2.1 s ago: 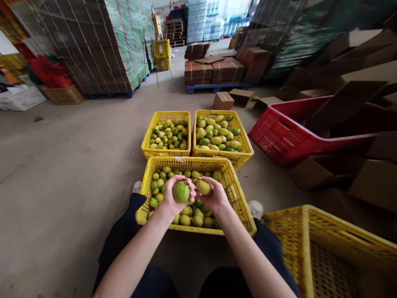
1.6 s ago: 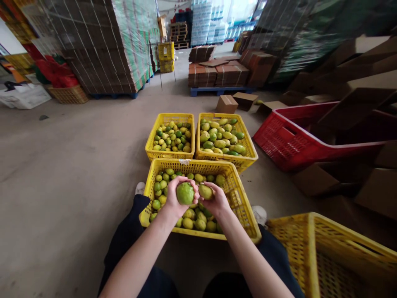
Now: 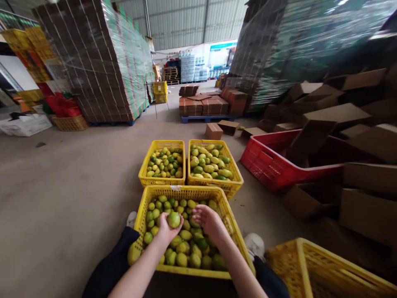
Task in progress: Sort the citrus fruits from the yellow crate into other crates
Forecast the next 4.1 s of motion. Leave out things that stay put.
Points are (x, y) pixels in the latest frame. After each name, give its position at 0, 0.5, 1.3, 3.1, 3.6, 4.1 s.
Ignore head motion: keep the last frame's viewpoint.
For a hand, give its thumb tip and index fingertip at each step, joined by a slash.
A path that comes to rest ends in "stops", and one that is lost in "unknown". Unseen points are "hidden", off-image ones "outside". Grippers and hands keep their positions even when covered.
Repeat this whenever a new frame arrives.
round green citrus fruit: (174, 219) (202, 186) (194, 172) stops
left hand: (170, 213)/(175, 211) (206, 182)/(205, 183) (164, 215)/(164, 213) unknown
right hand: (199, 209)/(199, 209) (229, 218)/(230, 220) (223, 217)/(224, 215) (213, 219)/(213, 217) (210, 216)/(210, 213) (207, 209)/(203, 210)

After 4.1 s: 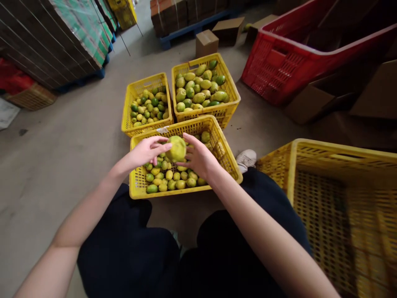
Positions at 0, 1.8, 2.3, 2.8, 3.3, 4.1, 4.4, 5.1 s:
large green-yellow citrus fruit: (177, 149) (214, 152) (213, 153) (216, 148) (185, 158) (179, 168) stops
small yellow lemon: hidden hidden hidden (169, 162) (157, 164) (159, 172) stops
right hand: (186, 135)/(184, 138) (217, 138)/(213, 140) (215, 137)/(209, 140) (218, 131)/(208, 136) (186, 145)/(180, 149) (182, 154)/(171, 158) stops

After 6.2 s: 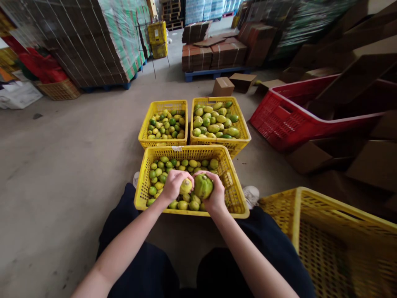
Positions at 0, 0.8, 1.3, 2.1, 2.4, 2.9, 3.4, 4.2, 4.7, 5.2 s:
large green-yellow citrus fruit: (203, 185) (203, 179) (200, 179) (201, 178) (197, 180) (203, 182) (204, 184) (200, 179) stops
small yellow lemon: (185, 186) (179, 174) (181, 174) (180, 177) (177, 181) (176, 177) (175, 173) stops
left hand: (189, 174)/(194, 187) (177, 169)/(186, 170) (178, 169)/(188, 169) (177, 169)/(183, 167) (178, 170)/(180, 172) (176, 163)/(180, 168) (172, 160)/(181, 162) (175, 162)/(179, 166) (174, 162)/(180, 165) (174, 164)/(182, 162)

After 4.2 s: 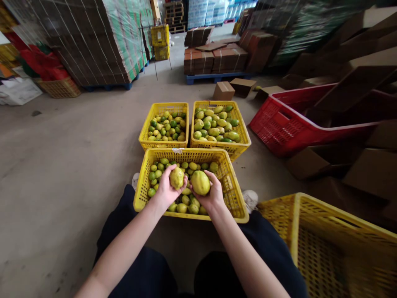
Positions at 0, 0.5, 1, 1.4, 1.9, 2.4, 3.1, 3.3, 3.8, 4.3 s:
large green-yellow citrus fruit: (200, 183) (201, 183) (200, 184) (202, 185) (200, 179) (204, 172) stops
small yellow lemon: (177, 178) (177, 177) (178, 176) (179, 176) (181, 169) (183, 167) (185, 169) (185, 169) (184, 169) (187, 173)
left hand: (176, 165)/(180, 169) (175, 165)/(181, 168) (175, 166)/(183, 165) (175, 165)/(185, 165) (176, 166)/(187, 163) (191, 173)/(184, 161) (193, 178)/(185, 162) (194, 177)/(184, 162) (193, 174)/(183, 162) (188, 165)/(187, 169)
right hand: (204, 172)/(201, 173) (204, 175)/(200, 174) (203, 177)/(198, 174) (206, 177)/(203, 175) (206, 173)/(199, 170) (197, 175)/(210, 162) (198, 177)/(210, 164) (198, 177)/(210, 164) (199, 175)/(211, 164) (205, 171)/(208, 167)

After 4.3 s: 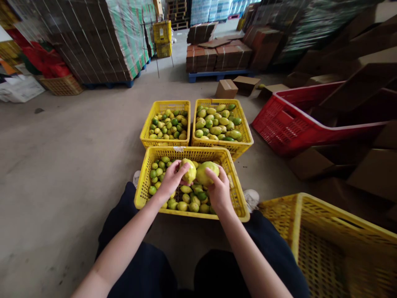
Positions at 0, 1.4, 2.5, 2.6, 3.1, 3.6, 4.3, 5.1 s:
large green-yellow citrus fruit: (207, 173) (213, 178) (212, 189) (214, 189) (213, 187) (207, 178) (202, 175) (205, 179)
small yellow lemon: (189, 171) (176, 171) (173, 177) (173, 178) (174, 178) (180, 174) (181, 170) (175, 178)
left hand: (189, 163)/(188, 167) (175, 160)/(182, 159) (176, 163)/(177, 168) (177, 164)/(177, 169) (177, 165)/(178, 169) (176, 163)/(187, 160) (176, 163)/(182, 162) (180, 163)/(178, 169)
right hand: (206, 169)/(209, 165) (219, 166)/(206, 164) (215, 172)/(207, 177) (216, 172)/(208, 177) (216, 172)/(206, 176) (212, 169)/(202, 165) stops

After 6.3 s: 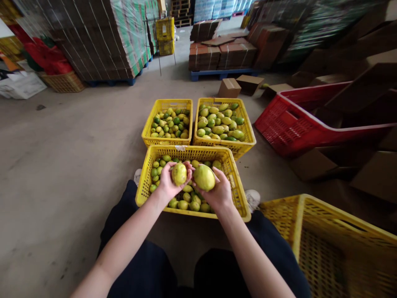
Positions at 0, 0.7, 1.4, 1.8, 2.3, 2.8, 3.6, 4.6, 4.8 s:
large green-yellow citrus fruit: (204, 177) (204, 175) (209, 171) (211, 171) (207, 172) (203, 172) (210, 175) (210, 172) (216, 177)
small yellow lemon: (179, 174) (179, 162) (187, 164) (188, 165) (185, 163) (183, 163) (179, 167) (184, 166) (182, 173)
left hand: (178, 164)/(185, 161) (174, 154)/(184, 156) (196, 172)/(186, 159) (197, 174)/(188, 160) (195, 170)/(185, 158) (193, 169)/(184, 157) (176, 154)/(182, 166) (192, 166)/(190, 158) (183, 158)/(192, 160)
right hand: (210, 169)/(202, 165) (212, 168)/(206, 167) (201, 175)/(210, 162) (203, 173)/(214, 162) (204, 175)/(204, 163) (204, 181)/(191, 167) (213, 166)/(206, 165) (205, 176)/(216, 163) (222, 169)/(214, 164)

